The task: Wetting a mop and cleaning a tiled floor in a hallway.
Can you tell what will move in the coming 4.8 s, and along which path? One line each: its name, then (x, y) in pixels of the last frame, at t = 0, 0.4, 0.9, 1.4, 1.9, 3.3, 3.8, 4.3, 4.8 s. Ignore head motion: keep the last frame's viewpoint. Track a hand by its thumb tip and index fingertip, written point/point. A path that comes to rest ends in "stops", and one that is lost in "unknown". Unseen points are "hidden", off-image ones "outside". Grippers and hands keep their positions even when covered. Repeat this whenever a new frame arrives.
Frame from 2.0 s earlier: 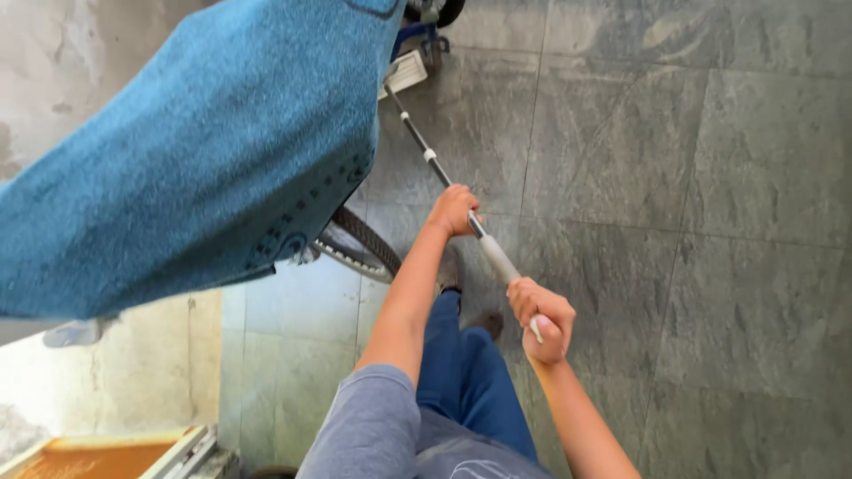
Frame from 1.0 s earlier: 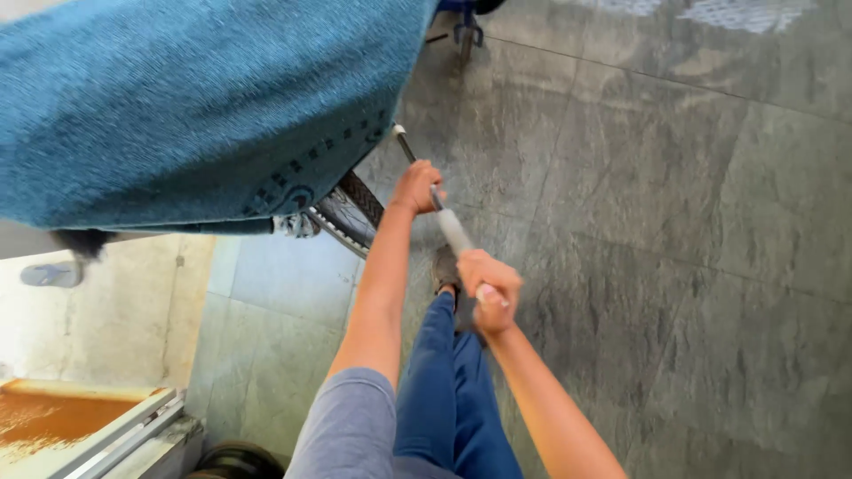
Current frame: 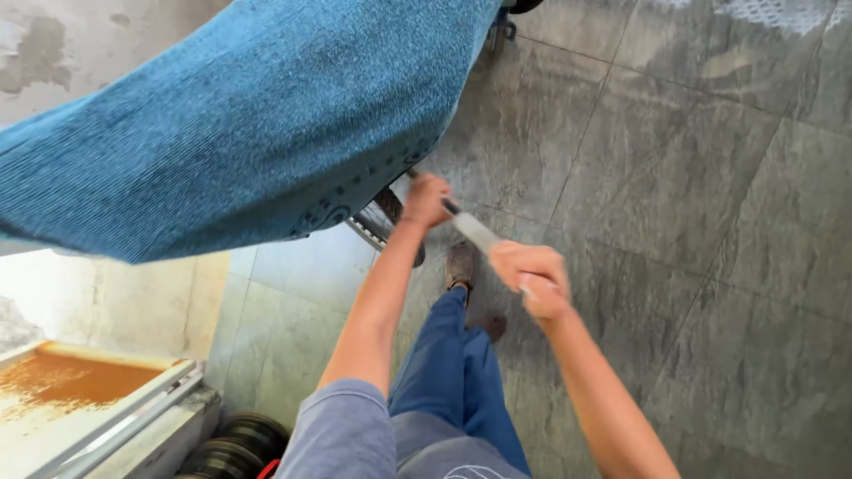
flat mop with telescopic handle: (449, 206) (528, 285) (449, 224) (561, 246) (660, 274) (605, 418) (606, 382) (759, 435) (637, 210)
left hand: (452, 202)/(442, 200) (578, 315)/(563, 309) (447, 205)/(441, 207) (549, 258)/(549, 248) (663, 336)/(666, 328) (589, 388)/(580, 378) (577, 345)/(571, 336) (697, 474)/(698, 461) (595, 240)/(585, 235)
right hand: (524, 284)/(524, 285) outside (532, 306)/(513, 305) (700, 387)/(671, 373) outside outside outside outside (827, 416)/(756, 399)

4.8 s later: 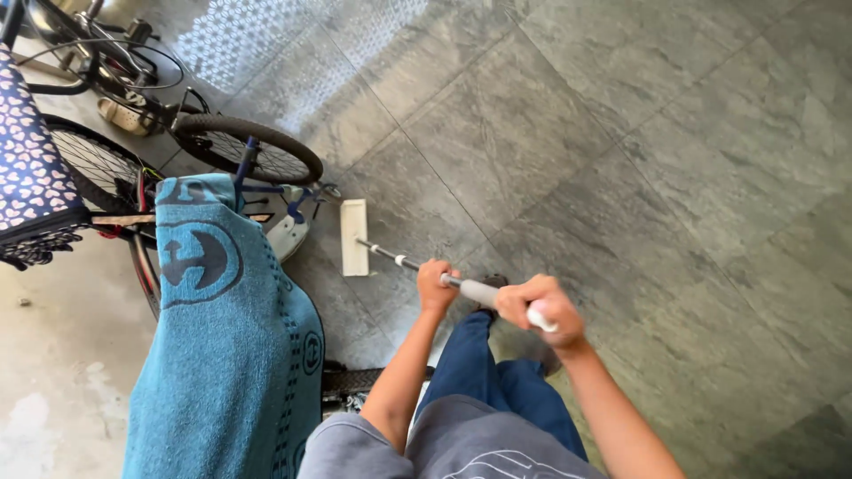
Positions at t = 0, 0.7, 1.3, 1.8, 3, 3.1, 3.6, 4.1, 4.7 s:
flat mop with telescopic handle: (415, 266) (565, 250) (484, 157) outside outside outside (529, 7) outside (473, 1)
left hand: (459, 267)/(449, 273) (595, 284)/(592, 274) (522, 193)/(521, 175) (461, 223)/(457, 217) (481, 159)/(483, 154) (478, 167)/(481, 162) (526, 121)/(530, 114) (486, 152)/(489, 148) (498, 101)/(500, 93)
right hand: (545, 312)/(538, 324) (698, 437)/(680, 414) (550, 255)/(551, 261) outside outside outside (617, 102)/(612, 106) outside (586, 69)/(583, 80)

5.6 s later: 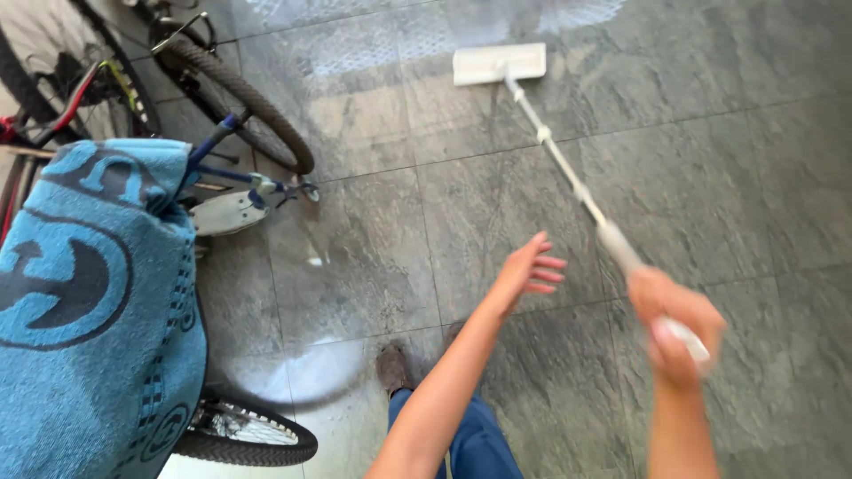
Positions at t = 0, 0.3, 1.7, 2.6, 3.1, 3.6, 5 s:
flat mop with telescopic handle: (564, 165) (599, 206) (513, 20) (504, 211) (411, 143) (318, 134) (219, 24)
left hand: (541, 239)/(552, 247) (640, 244)/(635, 252) (411, 265)/(420, 264) (472, 264)/(481, 264) (397, 290)/(407, 287) (371, 305)/(381, 300) (323, 223)/(332, 218)
right hand: (668, 328)/(662, 321) (714, 424)/(702, 392) (519, 88)/(525, 79) (551, 345)/(561, 318) (430, 250)/(441, 226) (400, 229)/(395, 200) (297, 101)/(295, 87)

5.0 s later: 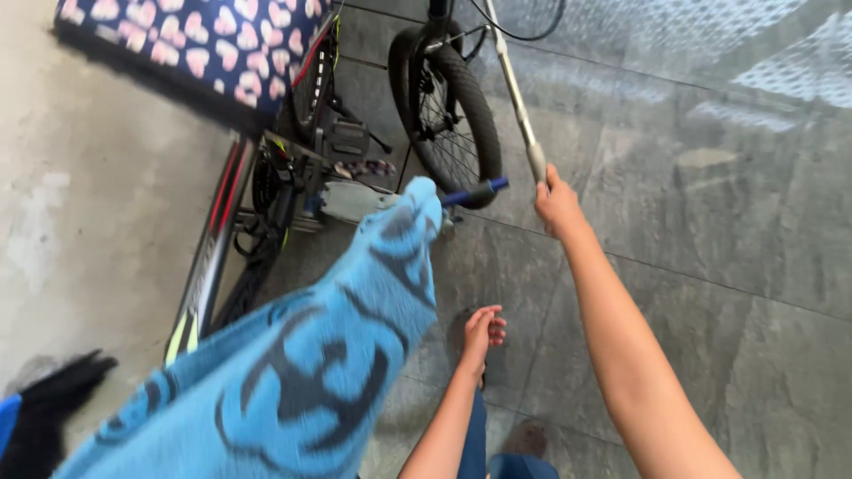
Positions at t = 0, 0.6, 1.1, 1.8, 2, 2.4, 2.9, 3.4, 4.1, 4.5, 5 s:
flat mop with telescopic handle: (506, 64) (522, 66) (662, 315) (801, 302) (760, 239) (798, 443) (843, 411) outside outside outside outside
left hand: (490, 311)/(500, 308) (498, 282)/(508, 279) (665, 417)/(665, 383) (748, 313)/(709, 307) (703, 248)/(676, 242) (747, 413)/(719, 405) (808, 387)/(773, 397) (613, 279)/(608, 250) (712, 448)/(732, 401) outside outside
right hand: (539, 180)/(546, 165) (552, 191)/(561, 167) outside/(753, 445) outside outside outside outside (840, 63)/(806, 90) outside outside outside

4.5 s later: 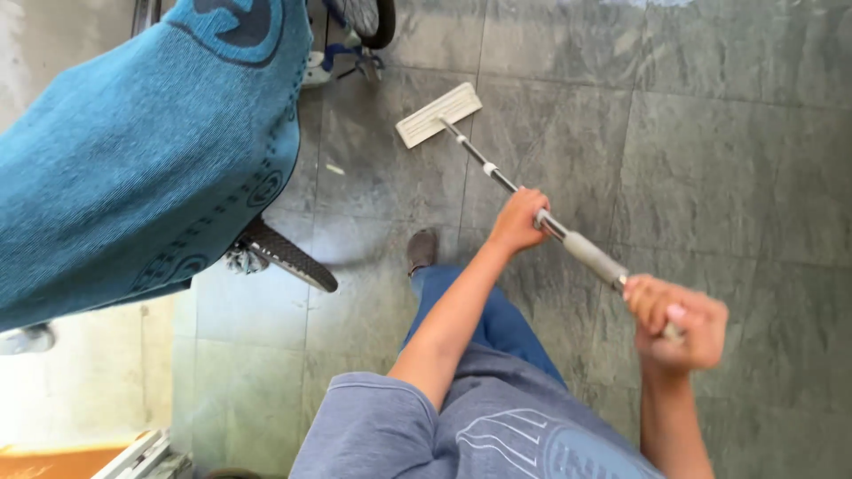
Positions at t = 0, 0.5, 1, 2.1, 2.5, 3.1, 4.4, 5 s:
flat mop with telescopic handle: (509, 185) (353, 215) (591, 232) (316, 302) (486, 376) (615, 451) (704, 326) (475, 243)
left hand: (549, 223)/(544, 211) (396, 224)/(388, 209) (609, 276)/(611, 266) (339, 281)/(324, 280) (486, 354)/(482, 348) (608, 417)/(601, 409) (679, 361)/(684, 354) (467, 257)/(461, 252)
right hand: (680, 313)/(659, 330) (441, 312)/(453, 308) (661, 430)/(671, 433) (355, 393)/(351, 406) outside outside outside (594, 370)/(581, 370)

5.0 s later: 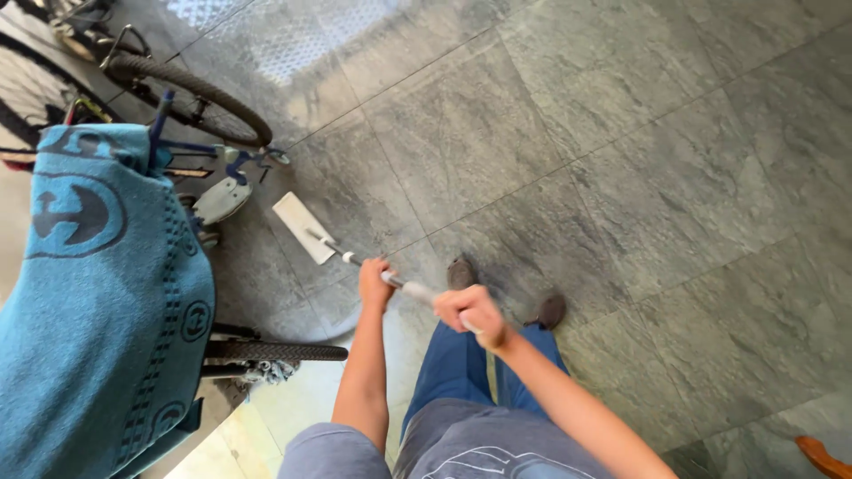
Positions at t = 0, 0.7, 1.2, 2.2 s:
flat mop with telescopic handle: (359, 263) (678, 219) (581, 138) outside
left hand: (398, 270)/(390, 269) (683, 241)/(673, 238) (579, 181)/(574, 174) (555, 161)/(556, 147)
right hand: (467, 321)/(469, 325) outside (683, 289)/(704, 283) (719, 75)/(720, 86)

